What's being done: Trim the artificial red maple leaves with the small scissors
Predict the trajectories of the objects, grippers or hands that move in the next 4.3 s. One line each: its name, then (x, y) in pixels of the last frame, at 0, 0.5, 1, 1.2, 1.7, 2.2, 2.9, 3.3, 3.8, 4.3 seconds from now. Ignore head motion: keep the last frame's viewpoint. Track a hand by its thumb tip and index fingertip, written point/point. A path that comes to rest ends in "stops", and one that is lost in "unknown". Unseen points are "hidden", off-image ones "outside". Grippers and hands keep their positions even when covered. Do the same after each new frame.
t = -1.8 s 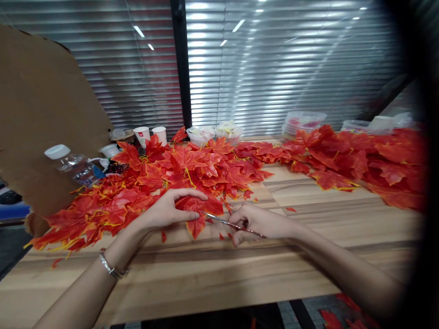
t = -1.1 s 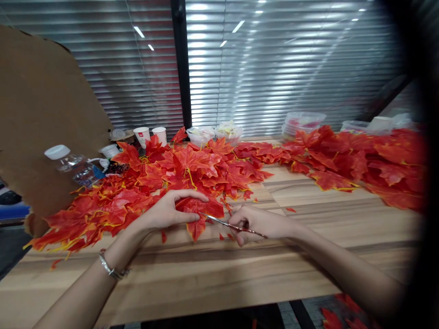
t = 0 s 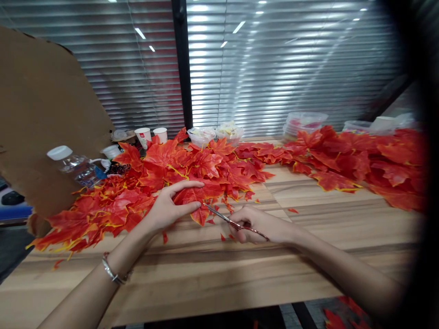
small rose-gold scissors: (235, 224) (233, 223) (232, 220) (232, 220) (232, 220) (233, 216) (239, 201) (243, 192) (240, 194) (262, 179)
red maple leaf sprig: (199, 202) (200, 203) (200, 201) (200, 201) (201, 200) (201, 197) (213, 211) (208, 201) (208, 189) (220, 229)
left hand: (201, 204)/(203, 186) (205, 206)/(205, 185) (204, 204)/(204, 182) (204, 205)/(204, 183) (206, 204)/(204, 182) (204, 200)/(200, 178) (216, 215)/(215, 194) (208, 205)/(208, 185) (201, 201)/(193, 174) (210, 240)/(236, 236)
right hand: (237, 236)/(242, 243) (233, 236)/(237, 245) (229, 234)/(234, 242) (232, 233)/(237, 242) (227, 236)/(237, 241) (240, 227)/(236, 238) (221, 212)/(225, 218) (229, 199)/(224, 194) (229, 198)/(230, 212) (246, 192)/(248, 189)

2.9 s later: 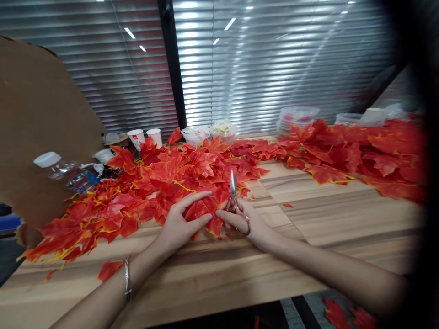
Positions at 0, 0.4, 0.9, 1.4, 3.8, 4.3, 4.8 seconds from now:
small rose-gold scissors: (234, 199) (237, 190) (234, 193) (255, 176) hidden (305, 107) (250, 203)
red maple leaf sprig: (209, 211) (203, 201) (202, 189) (215, 229) hidden hidden hidden
orange-red maple leaf sprig: hidden hidden hidden hidden hidden (282, 105) (204, 210)
left hand: (210, 215)/(210, 193) (203, 205)/(202, 185) (196, 202)/(187, 174) (206, 240)/(231, 235) (212, 233)/(233, 230) (212, 236)/(232, 231) (211, 219)/(214, 201)
right hand: (216, 211)/(221, 217) (224, 197)/(219, 192) (224, 197)/(226, 210) (239, 190)/(242, 187) unknown

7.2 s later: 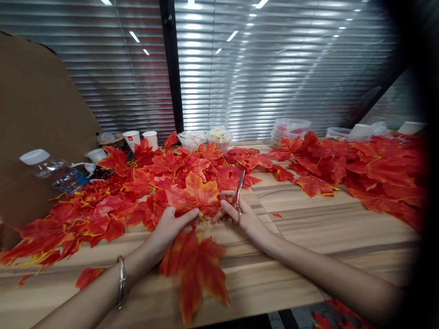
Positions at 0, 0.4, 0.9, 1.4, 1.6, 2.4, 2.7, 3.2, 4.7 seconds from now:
small rose-gold scissors: (238, 195) (230, 199) (233, 193) (226, 214) (224, 212) (226, 212) (223, 218) (224, 224) (223, 226)
orange-red maple leaf sprig: (195, 219) (185, 208) (188, 214) (192, 220) (190, 220) (183, 216) (181, 216) (182, 218) (178, 228)
left hand: (198, 211)/(201, 207) (185, 198)/(187, 200) (191, 206)/(194, 200) (195, 216)/(198, 212) (195, 214)/(199, 219) (190, 210)/(192, 222) (190, 208)/(184, 225) (191, 210)/(185, 225) (188, 209)/(190, 199)
right hand: (223, 204)/(220, 198) (222, 206)/(216, 198) (227, 201)/(217, 198) (220, 224)/(211, 215) (221, 223)/(212, 215) (219, 224)/(213, 219) (215, 232)/(213, 233) (233, 214)/(218, 248) (220, 227)/(230, 247)

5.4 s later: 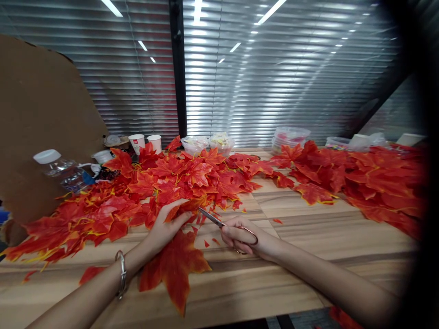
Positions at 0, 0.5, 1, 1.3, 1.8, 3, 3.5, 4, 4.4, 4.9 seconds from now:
small rose-gold scissors: (226, 228) (228, 226) (229, 223) stops
orange-red maple leaf sprig: (180, 230) (179, 219) (188, 222) (190, 222) (190, 222) (190, 221) (190, 222) (189, 221) (184, 218) (179, 218)
left hand: (193, 211)/(195, 205) (188, 204)/(185, 218) (196, 213)/(199, 224) (197, 215)/(199, 227) (197, 214)/(195, 230) (196, 216)/(195, 231) (198, 219)/(191, 235) (197, 215)/(191, 230) (187, 210)/(172, 224) (183, 212)/(183, 222)
right hand: (221, 229)/(231, 248) (229, 224)/(224, 244) (226, 231)/(226, 239) (226, 228)/(227, 237) (223, 229)/(232, 236) (221, 228)/(234, 235) (224, 228)/(232, 236) (224, 228)/(231, 236) (224, 229)/(233, 237) (223, 232)/(235, 237)

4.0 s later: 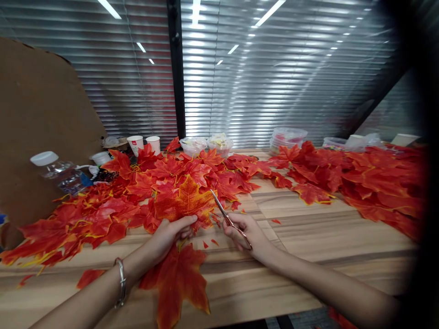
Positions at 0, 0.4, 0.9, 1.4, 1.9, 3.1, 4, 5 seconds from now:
small rose-gold scissors: (229, 220) (228, 221) (229, 222) (228, 226) (227, 229) (226, 238) (226, 233) (228, 229)
orange-red maple leaf sprig: (188, 222) (183, 220) (178, 220) (176, 216) (179, 222) (179, 225) (184, 227) (194, 230)
left hand: (196, 216)/(190, 231) (186, 211)/(171, 225) (182, 213)/(182, 223) (180, 209)/(177, 219) (184, 214)/(186, 222) (182, 215)/(185, 222) (192, 222)/(182, 233) (204, 228)/(188, 247)
right hand: (222, 229)/(230, 236) (223, 230)/(232, 238) (222, 233)/(234, 238) (232, 233)/(232, 246) (228, 236)/(232, 249) (217, 253)/(231, 251) (217, 245)/(230, 248) (223, 239)/(224, 246)

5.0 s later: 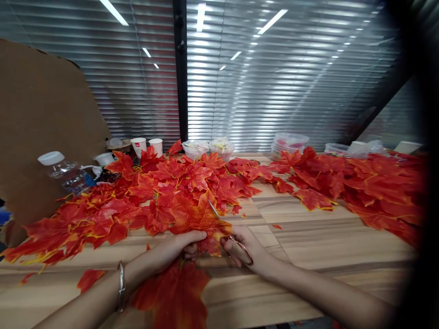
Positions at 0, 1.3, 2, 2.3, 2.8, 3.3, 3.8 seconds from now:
orange-red maple leaf sprig: (194, 233) (193, 230) (200, 235) (205, 244) (204, 240) (192, 236) (187, 232)
left hand: (204, 231)/(188, 250) (200, 223)/(188, 254) (204, 231)/(191, 260) (211, 241)/(199, 265) (210, 239)/(198, 263) (198, 232)/(182, 249) (187, 226)/(172, 240)
right hand: (224, 242)/(224, 250) (227, 241)/(221, 252) (240, 252)/(230, 266) (234, 245)/(217, 256) (227, 239)/(217, 241) (227, 235)/(229, 245) (236, 229)/(230, 245)

